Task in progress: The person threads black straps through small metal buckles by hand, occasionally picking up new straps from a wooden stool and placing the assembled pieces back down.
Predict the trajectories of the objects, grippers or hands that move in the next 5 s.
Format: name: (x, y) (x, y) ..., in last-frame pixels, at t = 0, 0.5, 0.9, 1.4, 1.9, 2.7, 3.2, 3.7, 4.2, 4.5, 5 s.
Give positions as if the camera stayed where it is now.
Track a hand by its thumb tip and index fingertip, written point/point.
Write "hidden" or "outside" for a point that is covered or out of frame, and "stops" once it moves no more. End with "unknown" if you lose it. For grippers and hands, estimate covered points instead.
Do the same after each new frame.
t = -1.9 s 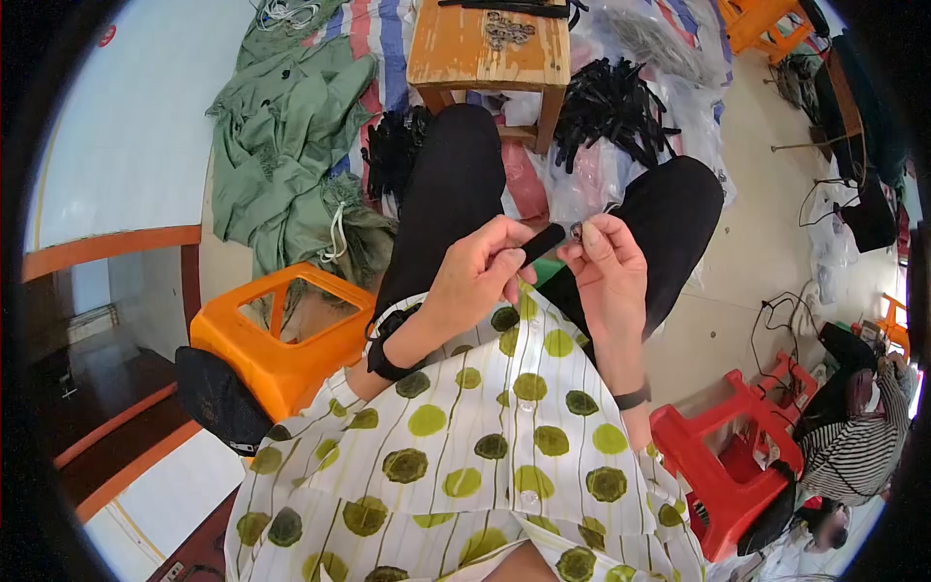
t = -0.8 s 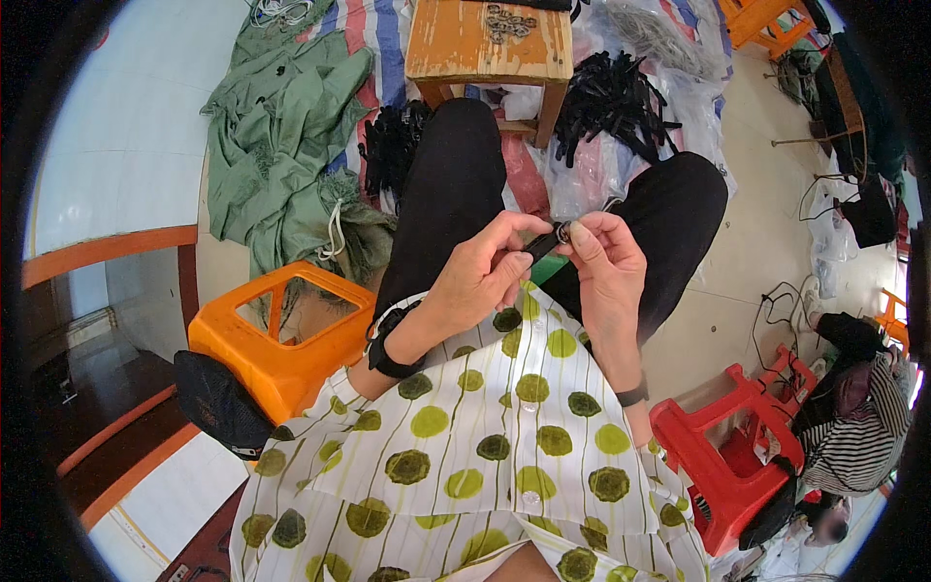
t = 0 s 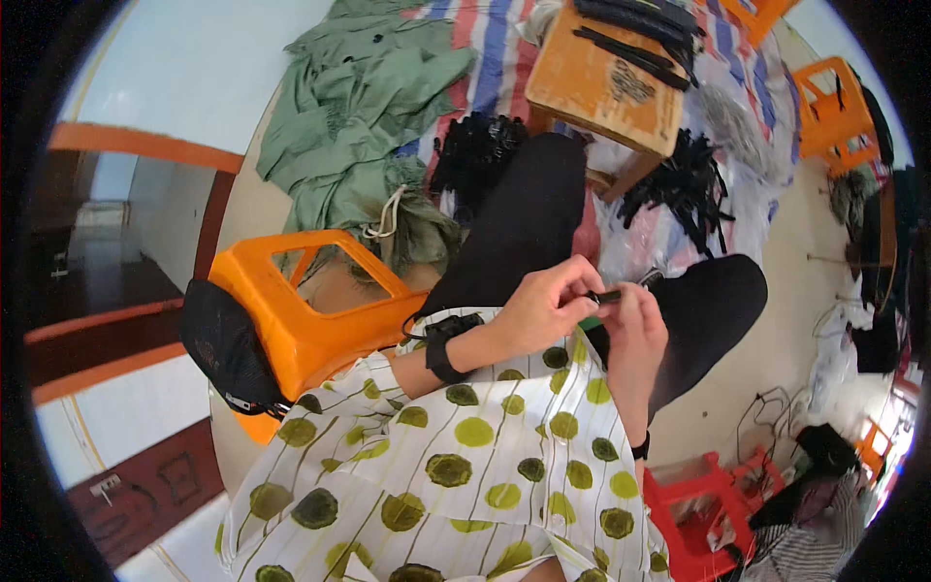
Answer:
black strap: (605, 297) (589, 298) (588, 301) (592, 308) (585, 304) (590, 308) (573, 299) (588, 325) (587, 307) (596, 309) (637, 306)
small metal buckle: (605, 294) (596, 297) (589, 299) (593, 307) (585, 303) (586, 307) (579, 298) (592, 318) (595, 303) (605, 306) (620, 312)
left hand: (591, 305)/(593, 291) (592, 307)/(587, 291) (591, 309)/(592, 289) (596, 316)/(590, 301) (585, 311)/(583, 295) (586, 314)/(583, 304) (581, 307)/(574, 290) (590, 294)/(595, 309) (584, 299)/(592, 287) (589, 292)/(592, 288) (610, 307)/(615, 298)
right hand: (624, 297)/(618, 286) (611, 289)/(608, 292) (623, 286)/(617, 291) (615, 297)/(618, 308) (618, 291)/(613, 310) (611, 297)/(609, 315) (616, 287)/(603, 310) (618, 301)/(610, 289) (612, 287)/(609, 294) (624, 292)/(611, 300) (641, 311)/(636, 296)

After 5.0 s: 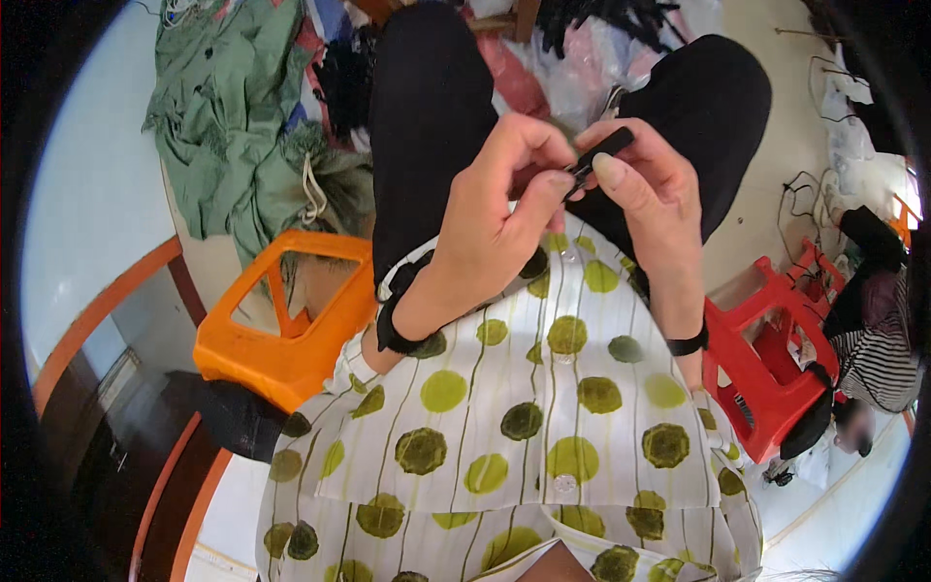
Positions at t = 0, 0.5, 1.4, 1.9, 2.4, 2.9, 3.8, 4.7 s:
black strap: (594, 157) (589, 155) (593, 174) (588, 176) (580, 157) (583, 169) (585, 164) (558, 170)
small metal buckle: (575, 173) (571, 184) (581, 217) (575, 223) (561, 195) (564, 199) (571, 174) (559, 176)
left hand: (558, 173)/(559, 159) (568, 189)/(564, 172) (565, 210)/(574, 207) (565, 218)/(570, 215) (551, 189)/(554, 185) (557, 197)/(551, 183) (563, 183)/(552, 173) (541, 179)/(535, 159)
right hand: (599, 164)/(586, 144) (604, 140)/(599, 154) (620, 151)/(596, 153) (625, 147)/(595, 160) (644, 136)/(603, 154) (600, 151)/(596, 179) (593, 169)/(600, 172) (579, 163)/(584, 154)

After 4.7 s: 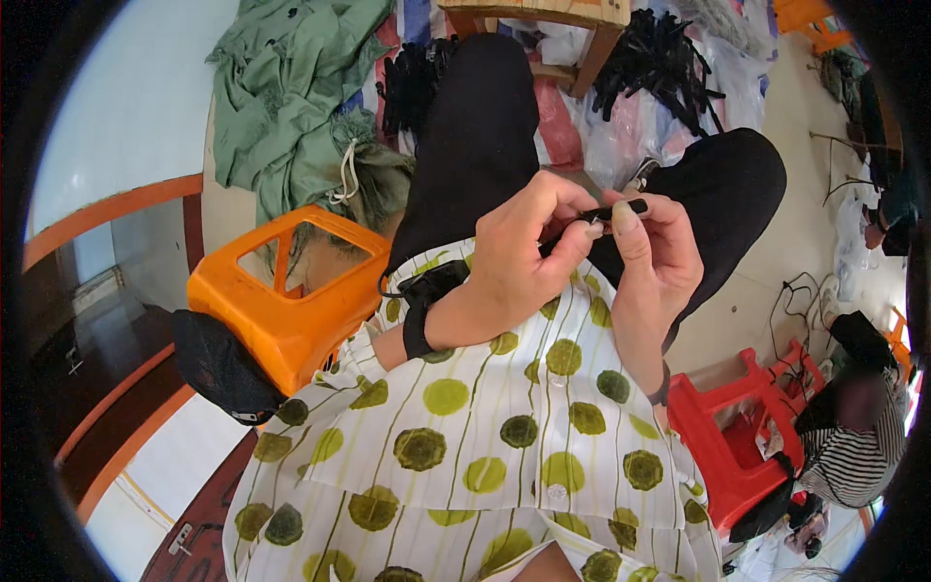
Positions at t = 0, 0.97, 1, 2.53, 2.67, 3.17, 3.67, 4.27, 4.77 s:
black strap: (596, 217) (578, 221) (579, 219) (608, 205) (606, 201) (612, 200) (598, 176) (604, 186) (586, 186)
small metal buckle: (595, 223) (593, 223) (593, 221) (596, 218) (589, 215) (603, 213) (585, 196) stops
left hand: (579, 221)/(578, 202) (574, 227)/(581, 203) (574, 229)/(581, 203) (587, 237)/(593, 251) (583, 228)/(592, 244) (582, 213)/(589, 230) (576, 205)/(580, 218) (581, 212)/(581, 205) (600, 212)/(567, 210)
right hand: (617, 215)/(622, 209) (622, 228)/(615, 208) (623, 225)/(617, 203) (632, 159)/(614, 186) (628, 161)/(609, 178) (647, 199)/(634, 201) (624, 190)/(616, 190) (602, 205)/(594, 218) (613, 198)/(597, 203)

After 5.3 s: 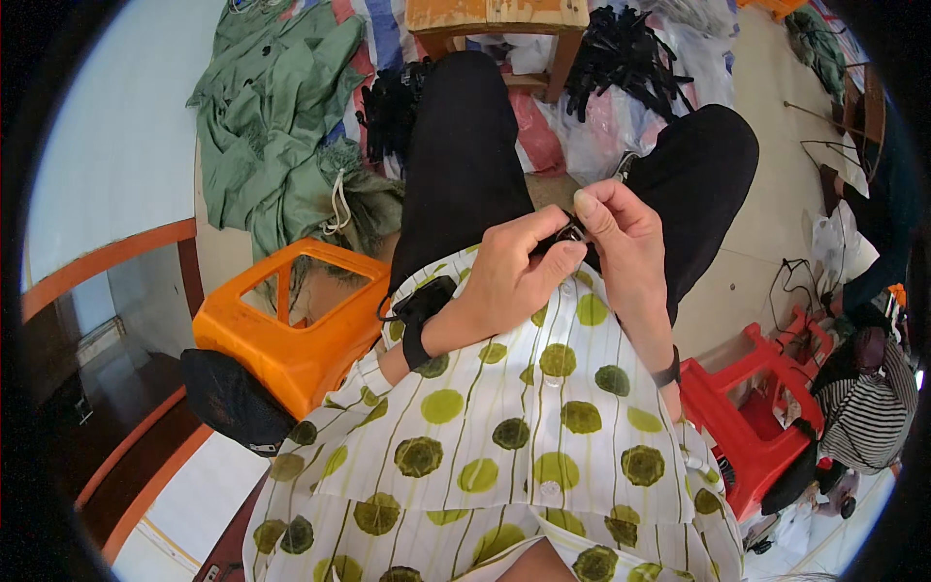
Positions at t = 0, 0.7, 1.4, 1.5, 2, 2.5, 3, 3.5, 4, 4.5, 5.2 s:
black strap: (563, 236) (560, 185) (568, 195) (567, 183) (405, 121) hidden hidden hidden hidden hidden hidden
small metal buckle: (575, 233) (555, 194) (566, 202) (562, 194) hidden hidden hidden hidden hidden hidden hidden
left hand: (579, 242)/(566, 246) (541, 212)/(563, 217) (556, 214)/(564, 235) (551, 205)/(560, 228) (411, 128)/(417, 131) outside outside outside outside outside outside
right hand: (585, 200)/(574, 210) (601, 150)/(578, 168) (567, 153)/(571, 184) (583, 151)/(572, 177) (585, 194)/(579, 212) (563, 201)/(560, 221) (560, 200)/(552, 218) (551, 203)/(544, 216) (552, 201)/(548, 213) (541, 208)/(542, 212) (539, 208)/(540, 214)

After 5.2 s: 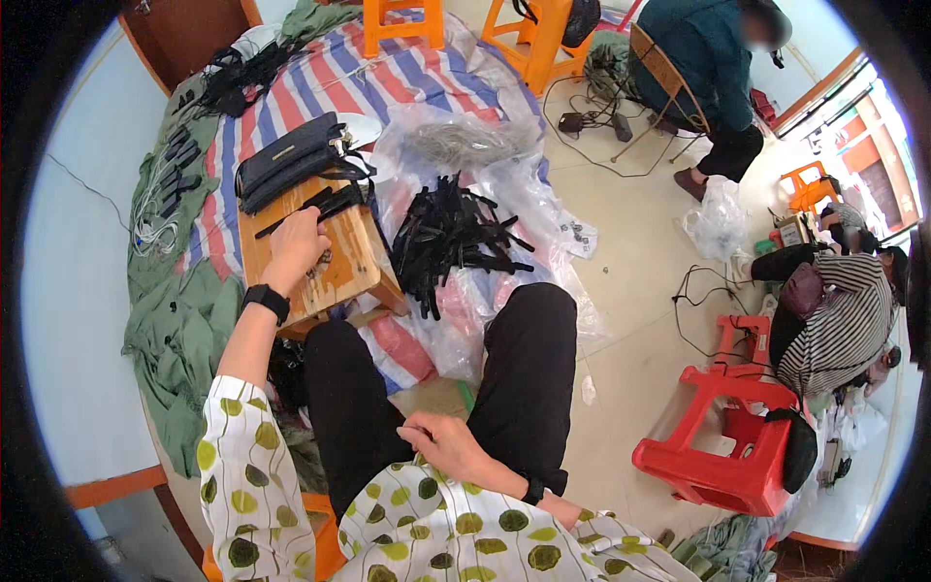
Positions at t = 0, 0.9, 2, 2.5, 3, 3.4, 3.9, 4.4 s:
black strap: (335, 204) (340, 210) (387, 406) (389, 412) (391, 423) (396, 420) (383, 445) (389, 435)
small metal buckle: hidden hidden (394, 425) (446, 422) (431, 430) (429, 429) (394, 449) (396, 443)
left hand: (321, 241)/(314, 232) (324, 242)/(320, 232) (401, 429)/(395, 429) (380, 449)/(389, 425) (378, 451)/(382, 422) (389, 453)/(385, 421) (387, 445)/(386, 445) (393, 447)/(386, 446)
right hand: (406, 433)/(412, 434) (404, 436)/(410, 437) (408, 429)/(403, 422) (457, 418)/(443, 406) (442, 425)/(428, 414) (437, 424)/(427, 413) (405, 450)/(400, 441) (406, 441)/(402, 435)

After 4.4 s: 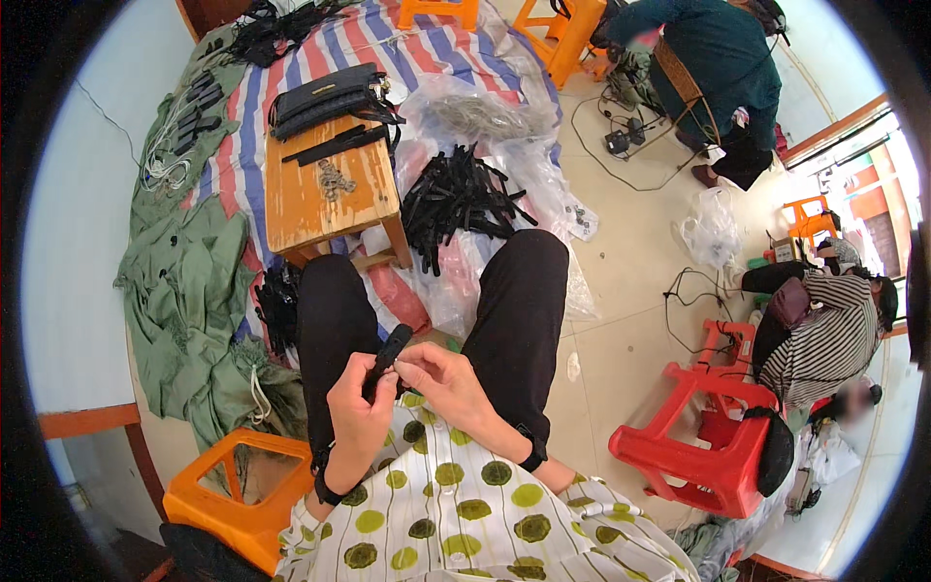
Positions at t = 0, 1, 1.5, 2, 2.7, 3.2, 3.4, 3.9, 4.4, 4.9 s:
black strap: (387, 358) (404, 334) (413, 356) (411, 363) (393, 371) (388, 393) (388, 392) (387, 389) (388, 407) (410, 403)
small metal buckle: (391, 370) (450, 329) (428, 338) (429, 348) (402, 365) hidden hidden hidden hidden (415, 400)
left hand: (389, 371)/(382, 369) (385, 363)/(385, 329) (393, 381)/(398, 353) (394, 382)/(401, 361) (385, 383)/(390, 364) (407, 387)/(394, 376) (404, 387)/(390, 380) (406, 387)/(395, 373) (413, 405)/(398, 398) (435, 403)/(414, 389)
right hand: (403, 367)/(398, 363) (458, 331)/(450, 330) (441, 337)/(436, 342) (438, 350)/(433, 353) (410, 368)/(410, 372) (404, 371)/(413, 380) (408, 368)/(419, 376) (403, 366)/(415, 381) (401, 390)/(422, 415) (439, 369)/(442, 403)

